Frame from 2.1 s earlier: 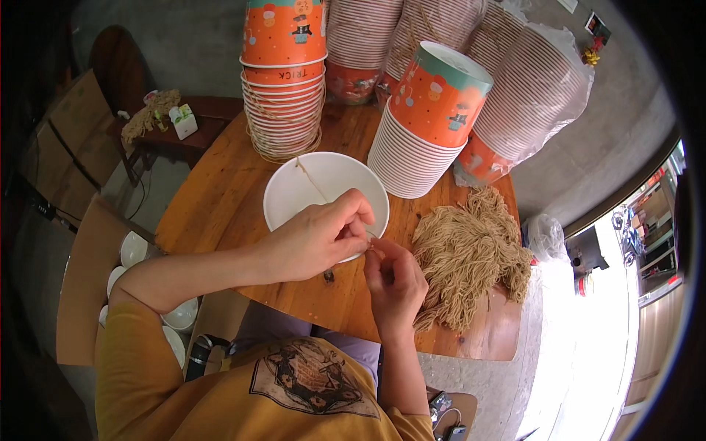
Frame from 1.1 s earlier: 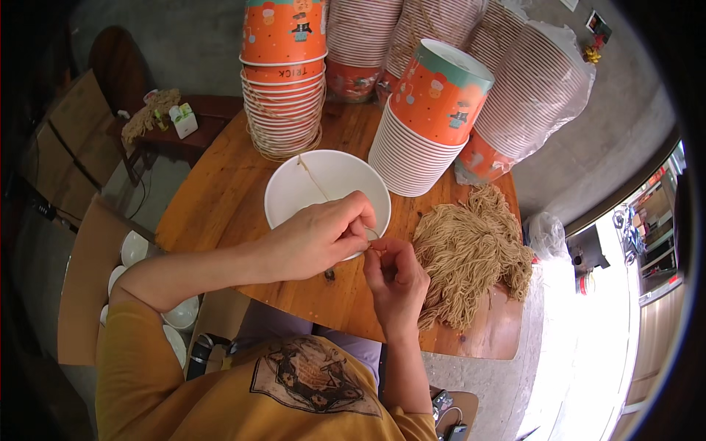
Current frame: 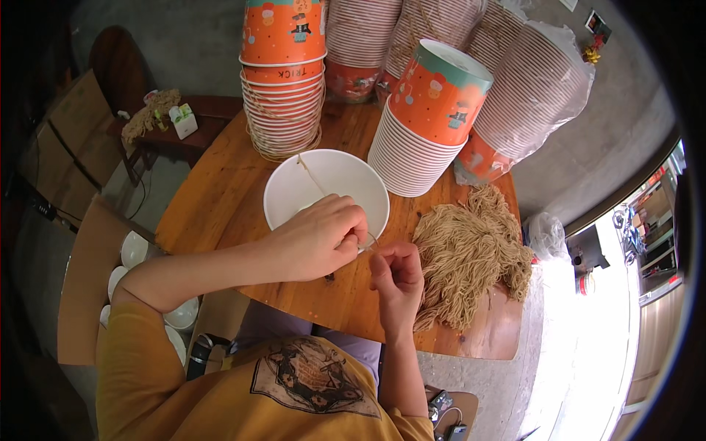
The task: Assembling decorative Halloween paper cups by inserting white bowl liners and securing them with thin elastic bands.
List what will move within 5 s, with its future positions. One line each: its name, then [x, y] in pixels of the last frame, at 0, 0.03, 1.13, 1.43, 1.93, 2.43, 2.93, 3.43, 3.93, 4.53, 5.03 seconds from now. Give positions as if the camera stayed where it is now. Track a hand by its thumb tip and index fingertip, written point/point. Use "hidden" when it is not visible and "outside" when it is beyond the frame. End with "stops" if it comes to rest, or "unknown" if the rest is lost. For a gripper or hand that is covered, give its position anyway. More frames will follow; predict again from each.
orange Halloween paper bucket: [327, 193] [327, 193] [321, 200] [354, 223] [347, 210] [340, 211] [264, 256] outside outside [282, 41] [282, 41]
orange Halloween paper bucket: [440, 93] [440, 93] [440, 93] [440, 93] [440, 93] [440, 93] [440, 93] [440, 93] [440, 93] [434, 89] [467, 48]
tan twine string: [320, 189] [320, 189] [336, 202] [369, 222] [370, 203] [354, 210] hidden hidden hidden hidden hidden
left hand: [352, 240]/[353, 236] [352, 240]/[353, 237] [335, 261]/[331, 249] [311, 254]/[316, 248] [329, 242]/[320, 239] [322, 268]/[317, 256] [252, 192]/[251, 187] outside outside/[254, 1] [234, 78]/[248, 83] [295, 118]/[298, 116]
right hand: [371, 257]/[380, 252] [369, 257]/[379, 251] [394, 256]/[397, 248] [362, 231]/[365, 231] [356, 222]/[361, 224] [359, 213]/[364, 217] [352, 216]/[348, 197] [419, 35]/[382, 13] [328, 119]/[318, 111] [443, 96]/[466, 68] [500, 70]/[520, 53]

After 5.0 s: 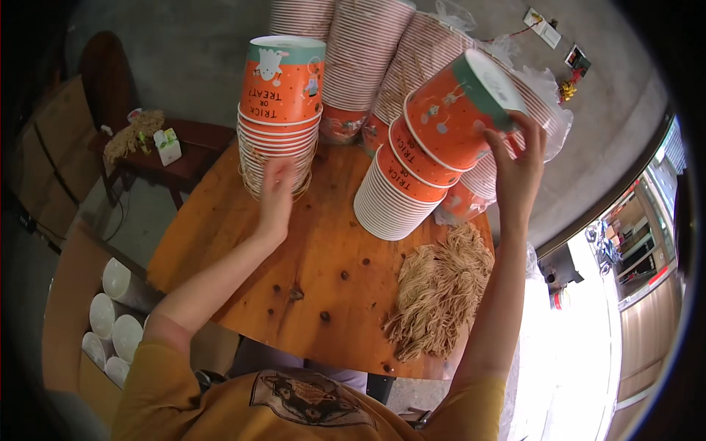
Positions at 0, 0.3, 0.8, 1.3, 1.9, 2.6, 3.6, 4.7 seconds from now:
orange Halloween paper bucket: [461, 108] [523, 116] [370, 256] [372, 260] [372, 260] [372, 260] [374, 264] [363, 255]
tan twine string: hidden hidden hidden [423, 348] [358, 338] [355, 327] [373, 306] [389, 288]
left hand: [291, 164]/[293, 161] [438, 94]/[450, 97] [370, 272]/[369, 264] [393, 354]/[408, 323] [349, 341]/[343, 338] [349, 329]/[346, 325] [353, 304]/[362, 301] [385, 286]/[388, 279]
right hand: [489, 131]/[509, 115] [539, 184]/[566, 182] [452, 301]/[453, 297] [413, 339]/[416, 335] [375, 344]/[385, 321] [357, 330]/[357, 330] [373, 308]/[379, 315] [385, 292]/[389, 288]

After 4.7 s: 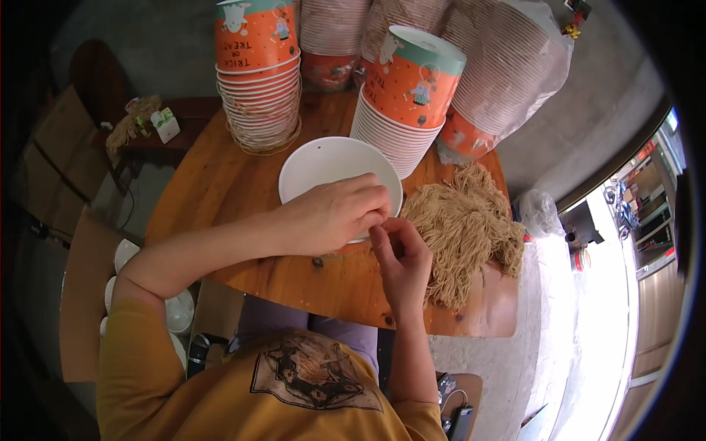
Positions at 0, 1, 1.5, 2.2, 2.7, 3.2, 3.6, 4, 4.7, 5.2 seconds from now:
orange Halloween paper bucket: [339, 182] [333, 186] [324, 187] stops
left hand: [374, 221]/[376, 213] [385, 239]/[383, 237] [383, 238]/[381, 244] [374, 229]/[380, 229] [367, 232]/[381, 211] [361, 232]/[368, 225] [362, 233]/[364, 224] [366, 233]/[372, 218] [370, 231]/[371, 213] [371, 235]/[370, 222]
right hand: [377, 231]/[383, 227] [404, 217]/[393, 214] [399, 238]/[403, 233] [386, 245]/[383, 238] [379, 238]/[388, 234] [377, 239]/[386, 236] [374, 240]/[381, 242] [371, 240]/[381, 240] [383, 239]/[387, 226] [376, 243]/[383, 243]

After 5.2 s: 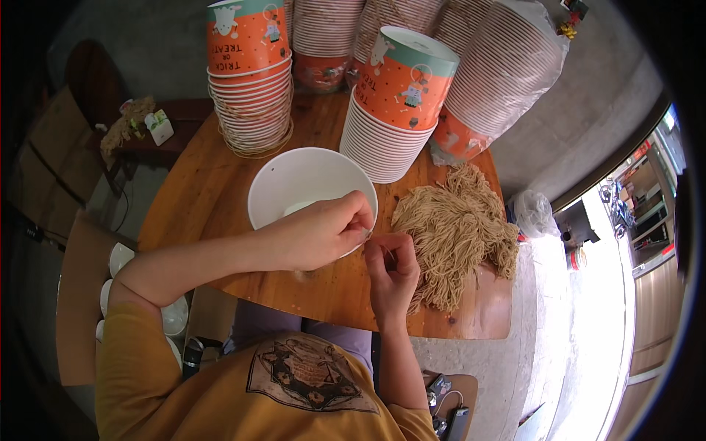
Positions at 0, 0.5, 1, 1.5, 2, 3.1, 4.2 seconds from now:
orange Halloween paper bucket: [312, 195] [312, 195] [312, 195] [310, 193] [327, 210] [333, 211] [308, 200]
tan twine string: [368, 235] [366, 242] [361, 243] [359, 240] [353, 248] [340, 224] [326, 193]
left hand: [362, 239]/[360, 226] [351, 237]/[349, 233] [351, 235]/[352, 235] [348, 226]/[349, 224] [308, 264]/[310, 256] [314, 274]/[323, 262] [266, 158]/[272, 163]
right hand: [367, 246]/[375, 246] [370, 246]/[376, 247] [361, 254]/[372, 242] [367, 261]/[375, 259] [374, 237]/[381, 233] [356, 204]/[365, 209] [411, 197]/[402, 191]

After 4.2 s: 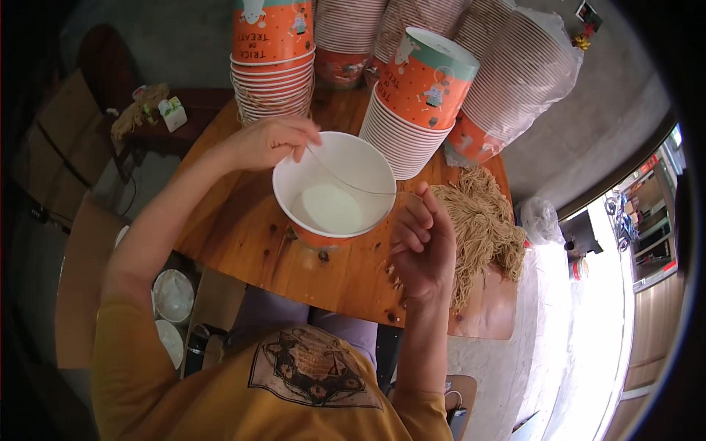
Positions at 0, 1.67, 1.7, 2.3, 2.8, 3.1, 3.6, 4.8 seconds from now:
orange Halloween paper bucket: [333, 190] [346, 186] stops
tan twine string: [351, 185] [377, 182] [377, 182] [378, 182] [378, 182] [375, 182] [371, 182] [343, 178]
left hand: [292, 147]/[297, 153] [356, 239]/[364, 219] [357, 239]/[362, 219] [354, 237]/[362, 219] [358, 224]/[358, 222] [355, 215]/[353, 210] [362, 218]/[359, 213] [387, 234]/[387, 233]
right hand: [432, 194]/[425, 188] [376, 254]/[386, 256] [375, 253]/[385, 256] [373, 247]/[381, 248] [368, 240]/[376, 239] [375, 238]/[381, 237] [386, 230]/[391, 226] [403, 251]/[409, 247]

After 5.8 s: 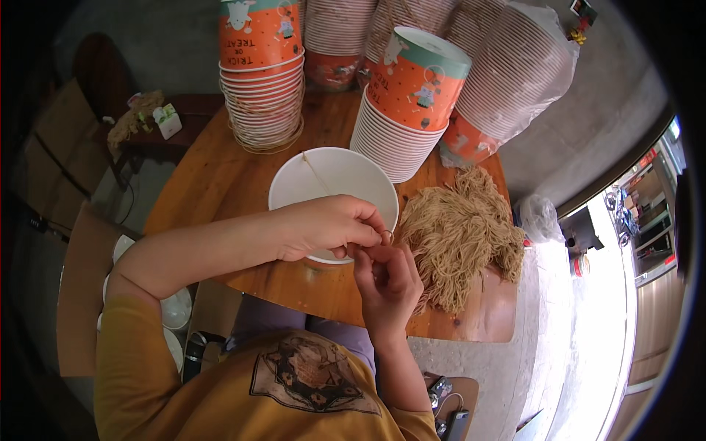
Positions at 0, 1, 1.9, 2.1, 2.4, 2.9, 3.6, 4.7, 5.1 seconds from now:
tan twine string: [325, 187] [325, 190] [310, 194] [310, 194] [311, 193] [315, 196] [317, 199] stops
left hand: [378, 242]/[381, 245] [364, 243]/[381, 224] [361, 244]/[362, 236] [361, 243]/[359, 234] [360, 243]/[360, 235] [369, 249]/[373, 229] [375, 253]/[382, 222] stops
right hand: [358, 256]/[368, 257] [373, 246]/[380, 248] [372, 246]/[381, 242] [371, 248]/[380, 244] [371, 251]/[378, 249] [379, 250]/[382, 252] [386, 260]/[389, 246] [384, 257]/[386, 256] [388, 258]/[383, 254]

